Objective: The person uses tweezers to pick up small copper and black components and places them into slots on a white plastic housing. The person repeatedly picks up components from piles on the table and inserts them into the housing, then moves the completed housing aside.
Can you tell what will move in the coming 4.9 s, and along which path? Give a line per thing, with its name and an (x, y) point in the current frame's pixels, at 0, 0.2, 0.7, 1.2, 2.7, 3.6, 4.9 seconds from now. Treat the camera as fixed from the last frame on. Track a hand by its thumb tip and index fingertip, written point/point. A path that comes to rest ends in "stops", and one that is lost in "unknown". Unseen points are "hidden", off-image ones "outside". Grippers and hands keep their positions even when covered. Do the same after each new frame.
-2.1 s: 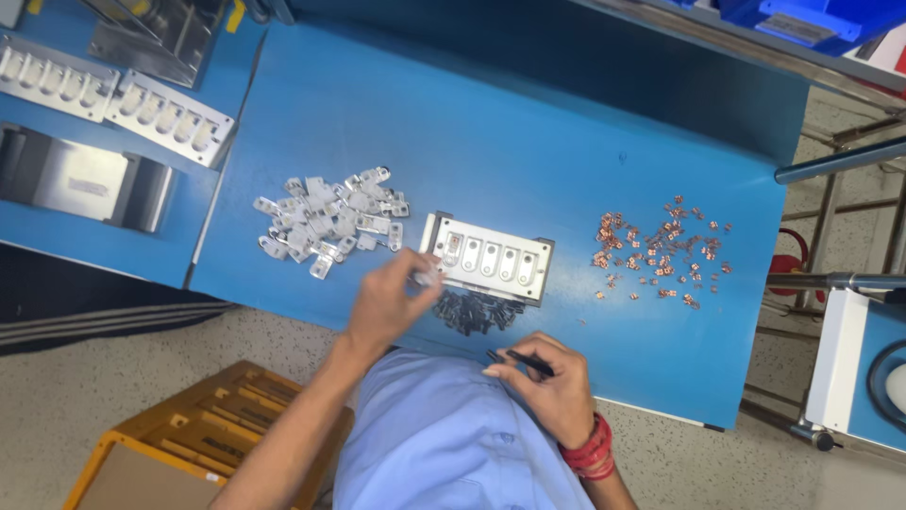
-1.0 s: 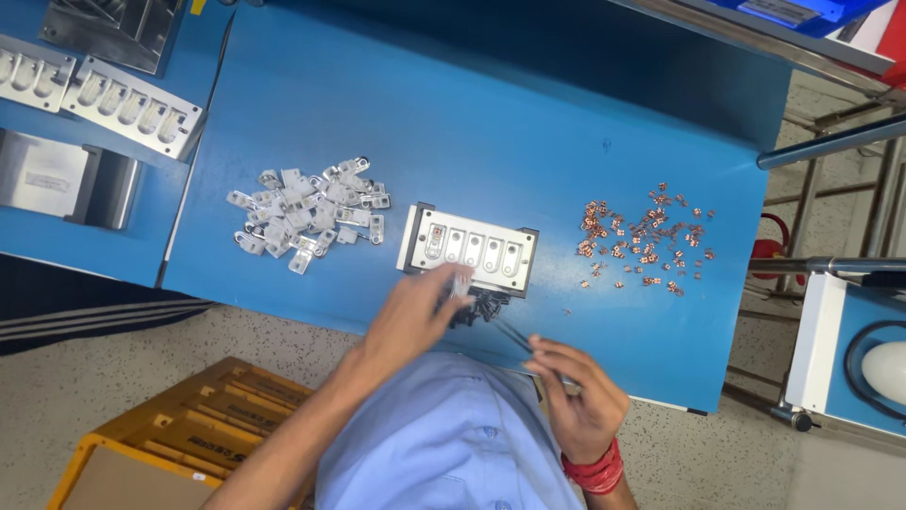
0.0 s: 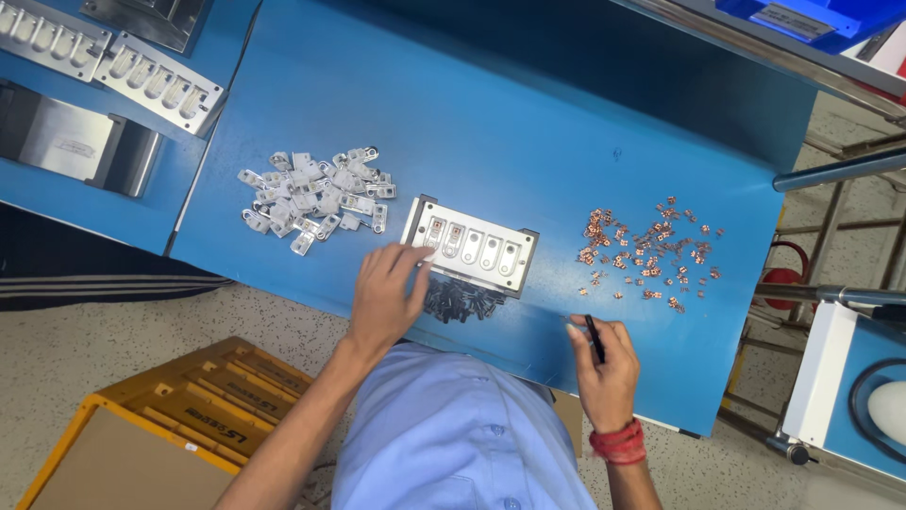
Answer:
black tweezers: (595, 339) (576, 318) (540, 337) (475, 336) (511, 332) (514, 349) (616, 353)
small white plastic housing: hidden hidden hidden hidden (466, 329) (471, 319) (475, 247)
left hand: (426, 270)/(428, 250) (415, 288)/(414, 273) (425, 295)/(427, 283) (442, 309)/(453, 317) (457, 342)/(473, 319) (473, 328)/(492, 309) (491, 326)/(500, 309)
right hand: (573, 330)/(577, 318) (546, 320)/(566, 303) (518, 332)/(515, 314) (460, 326)/(452, 301) (470, 334)/(485, 329) (516, 360)/(516, 347) (601, 344)/(591, 334)

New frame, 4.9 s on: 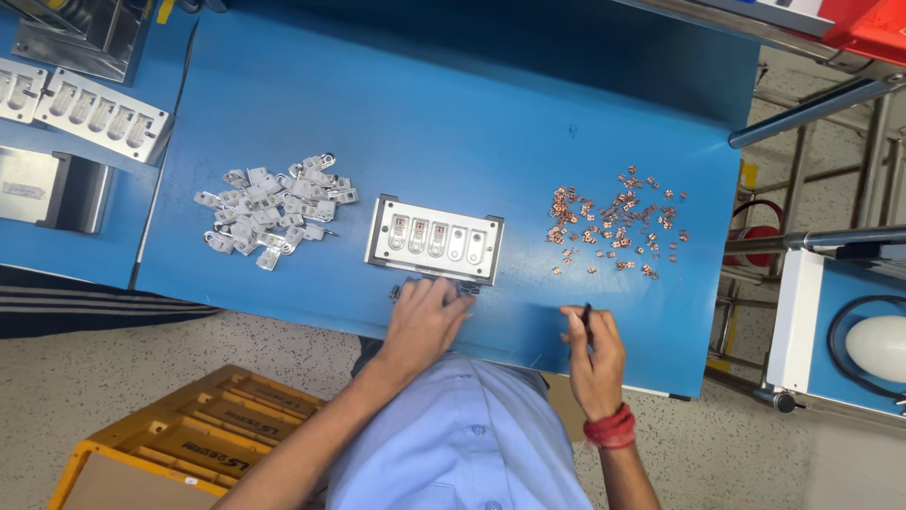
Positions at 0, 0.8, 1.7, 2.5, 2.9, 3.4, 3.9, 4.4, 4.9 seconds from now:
black tweezers: (587, 324) (484, 344) (507, 315) (494, 336) (568, 349) (592, 292) (499, 350) (474, 344) (538, 323)
small white plastic housing: hidden hidden (462, 318) (447, 269) (458, 246) (453, 240) stops
left hand: (463, 314)/(469, 296) (452, 318)/(458, 309) (464, 330)/(471, 300) (449, 281)/(456, 256) (452, 290)/(454, 262) (465, 328)/(462, 314) (450, 316)/(466, 320) (335, 240)/(332, 232) (471, 332)/(479, 304)
right hand: (572, 317)/(562, 309) (466, 330)/(459, 309) (467, 321)/(481, 313) (493, 349)/(500, 339) (563, 342)/(561, 330) (566, 284)/(577, 279) (463, 339)/(478, 337) (444, 357)/(454, 342) (491, 330)/(519, 326)

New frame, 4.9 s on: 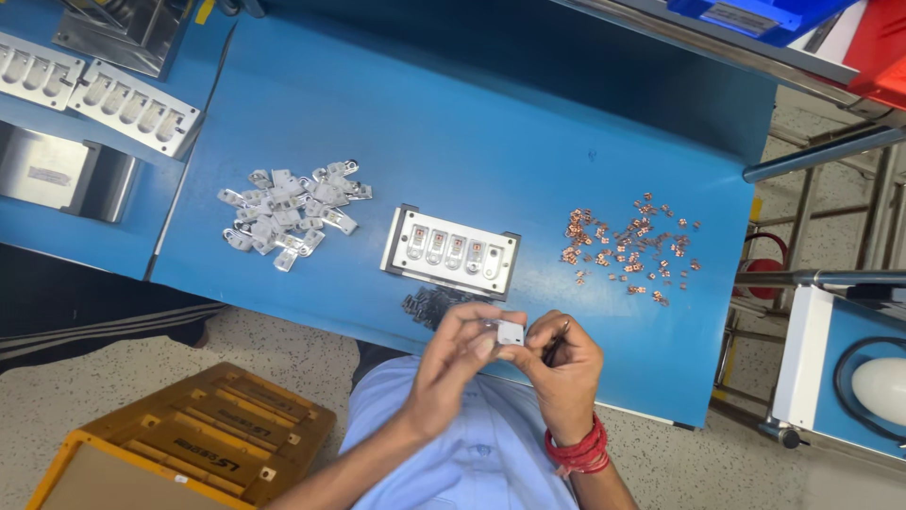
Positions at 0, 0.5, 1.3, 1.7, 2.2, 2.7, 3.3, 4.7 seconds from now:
black tweezers: (552, 344) (521, 372) (509, 319) (500, 260) (523, 282) (506, 274) (441, 292) (608, 410)
white five-slot fixture plate: (454, 251) (454, 251) (454, 251) (454, 261) (445, 249) (17, 183) outside hidden
white five-slot fixture plate: (133, 108) (133, 108) (133, 108) (133, 108) (133, 108) (133, 108) (133, 108) (454, 246)
small white plastic housing: (508, 333) (457, 319) (467, 307) (489, 273) hidden hidden hidden hidden
left hand: (486, 350)/(495, 322) (477, 331)/(479, 314) (462, 341)/(475, 281) (480, 311)/(470, 250) (432, 263)/(422, 252) outside/(6, 188) outside (501, 293)/(521, 223)
right hand: (504, 349)/(533, 347) (518, 376)/(523, 372) (480, 328)/(489, 304) (478, 280)/(496, 252) (492, 292)/(509, 263) (476, 273)/(491, 257) (418, 288)/(429, 273) (594, 404)/(596, 390)

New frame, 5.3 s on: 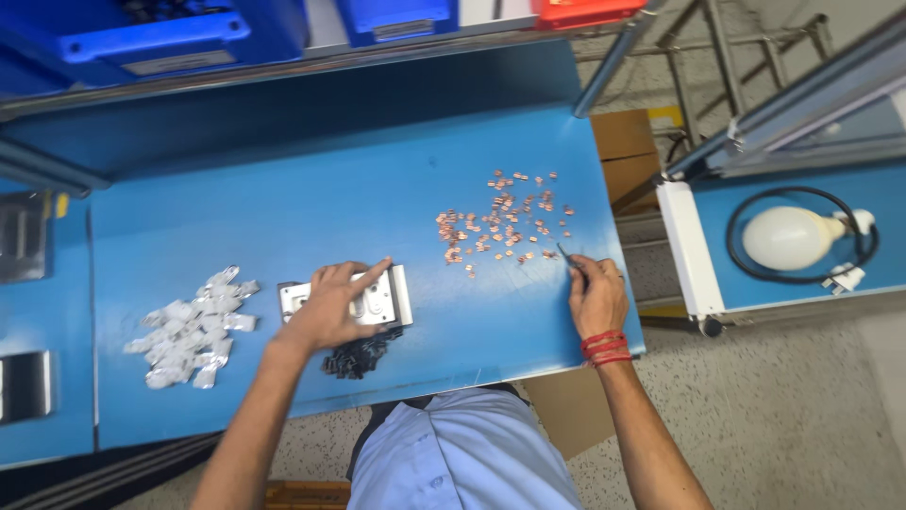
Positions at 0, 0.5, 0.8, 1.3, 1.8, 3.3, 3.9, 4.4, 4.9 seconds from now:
black tweezers: (571, 262) (495, 305) (460, 325) (447, 344) (425, 324) hidden (422, 352) (337, 373) (324, 367)
left hand: (382, 333)/(388, 257) (346, 382)/(326, 356) (334, 387)/(326, 363) (324, 386)/(317, 361) (308, 391)/(296, 373) (275, 384)/(278, 378) (276, 382)/(273, 373) (310, 379)/(317, 372) (295, 382)/(301, 378)
right hand: (574, 272)/(574, 261) (490, 310)/(489, 294) (443, 334)/(458, 315) (425, 341)/(436, 337) (402, 339)/(417, 313) unknown

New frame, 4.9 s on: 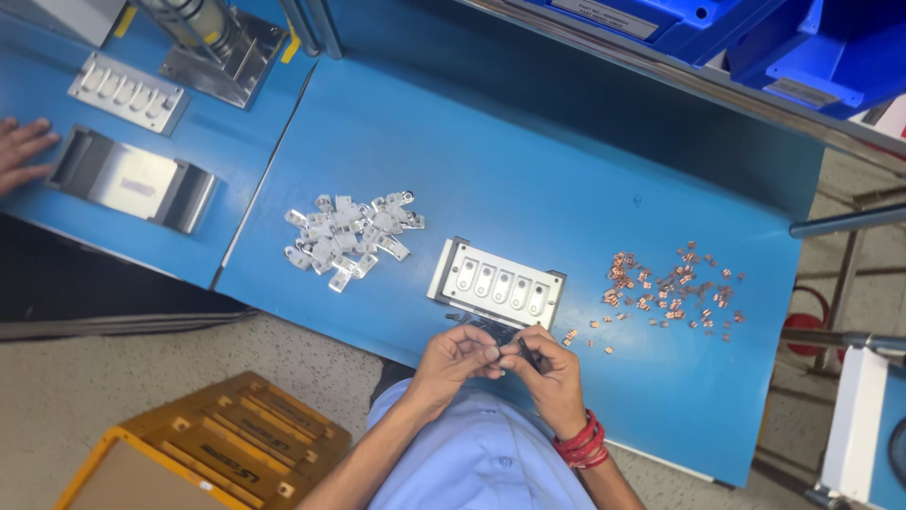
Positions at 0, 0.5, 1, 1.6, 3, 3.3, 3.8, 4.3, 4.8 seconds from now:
black tweezers: (528, 354) (469, 354) (491, 347) (532, 363) (492, 382) (501, 381) (541, 388) (585, 397) (558, 381)
small white plastic housing: hidden hidden (456, 335) (495, 366) (455, 354) (459, 354) (463, 321) (461, 275) (461, 275)
left hand: (491, 351)/(491, 348) (427, 317)/(428, 305) (454, 336)/(462, 303) (502, 377)/(512, 355) (460, 354)/(478, 342) (463, 356)/(480, 339) (470, 334)/(482, 311) (465, 314)/(472, 297) (458, 337)/(471, 323)
right hand: (506, 362)/(506, 352) (452, 361)/(461, 345) (468, 345)/(476, 335) (503, 373)/(515, 367) (481, 384)/(486, 367) (492, 384)/(495, 368) (515, 379)/(515, 366) (569, 392)/(570, 376) (542, 372)/(556, 365)

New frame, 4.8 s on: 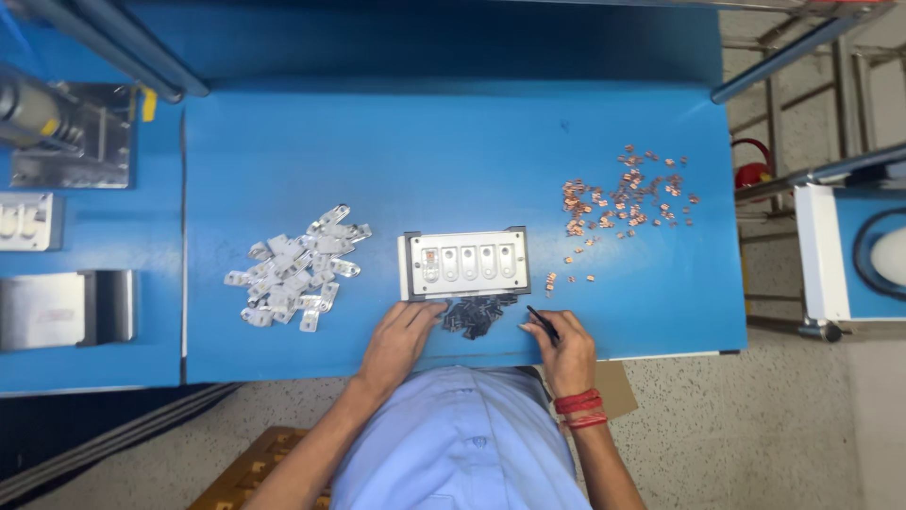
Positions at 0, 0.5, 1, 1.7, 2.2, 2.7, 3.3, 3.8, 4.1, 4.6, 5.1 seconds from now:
black tweezers: (544, 324) (470, 343) (476, 351) hidden hidden hidden (469, 344) (501, 352) (553, 347) (548, 301) (531, 353)
small white plastic housing: hidden hidden hidden hidden hidden hidden (436, 326) (420, 270) stops
left hand: (434, 324)/(440, 306) (440, 350)/(422, 317) (328, 275)/(292, 264) (380, 302)/(386, 292) (290, 408)/(287, 395) (352, 415)/(349, 398) (433, 340)/(441, 311) (416, 278)/(410, 249) (414, 310)/(414, 298) (429, 316)/(419, 313) (462, 351)/(471, 347)
right hand: (526, 323)/(536, 311) (457, 353)/(451, 337) (462, 370)/(463, 349) unknown

